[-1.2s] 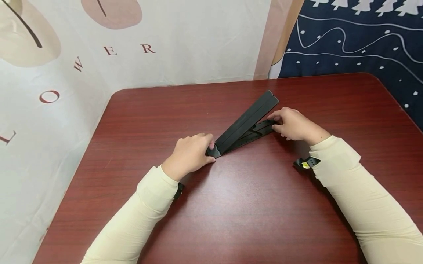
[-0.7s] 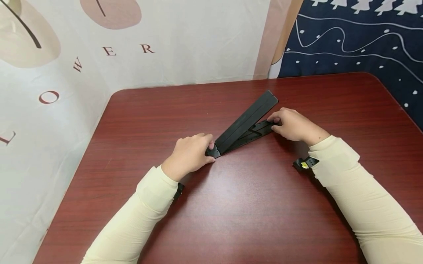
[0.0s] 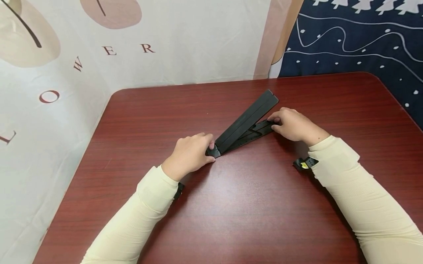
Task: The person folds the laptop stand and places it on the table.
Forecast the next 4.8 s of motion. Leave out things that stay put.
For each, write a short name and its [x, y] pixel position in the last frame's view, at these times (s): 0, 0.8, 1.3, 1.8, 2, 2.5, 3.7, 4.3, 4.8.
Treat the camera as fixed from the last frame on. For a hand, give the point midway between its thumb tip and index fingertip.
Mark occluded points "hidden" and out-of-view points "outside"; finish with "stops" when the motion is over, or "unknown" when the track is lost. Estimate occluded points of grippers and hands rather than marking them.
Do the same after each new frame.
black folding laptop stand: [243, 128] [243, 127] [244, 127] [243, 129] [243, 130] [243, 131] [246, 133] [248, 136] [248, 138]
left hand: [207, 156] [205, 153] [205, 146] [202, 141] [202, 138] [202, 133] [201, 125] [205, 122] [207, 122]
right hand: [265, 123] [266, 124] [268, 129] [269, 138] [267, 141] [265, 145] [256, 148] [249, 151] [246, 153]

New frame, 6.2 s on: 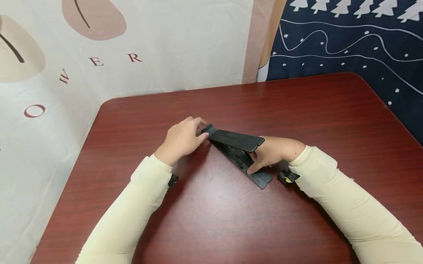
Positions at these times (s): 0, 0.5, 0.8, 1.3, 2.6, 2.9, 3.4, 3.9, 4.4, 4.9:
black folding laptop stand: [237, 145] [236, 145] [237, 145] [236, 145] [232, 150] [231, 151] stops
left hand: [201, 129] [196, 134] [198, 141] [199, 145] [203, 146] [202, 147] [202, 148] [204, 148] [205, 148] [207, 149]
right hand: [238, 165] [236, 165] [233, 161] [230, 159] [243, 175] [242, 177] [241, 178] [240, 181] [238, 179] [234, 173]

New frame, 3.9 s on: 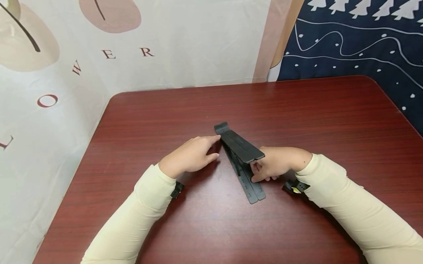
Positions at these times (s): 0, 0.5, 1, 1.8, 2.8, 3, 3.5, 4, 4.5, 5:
left hand: [214, 146] [215, 146] [218, 147] [226, 157] [228, 162] [229, 161] [227, 161] [224, 158] stops
right hand: [251, 180] [248, 179] [245, 172] [244, 167] [245, 163] [242, 163] [236, 163] stops

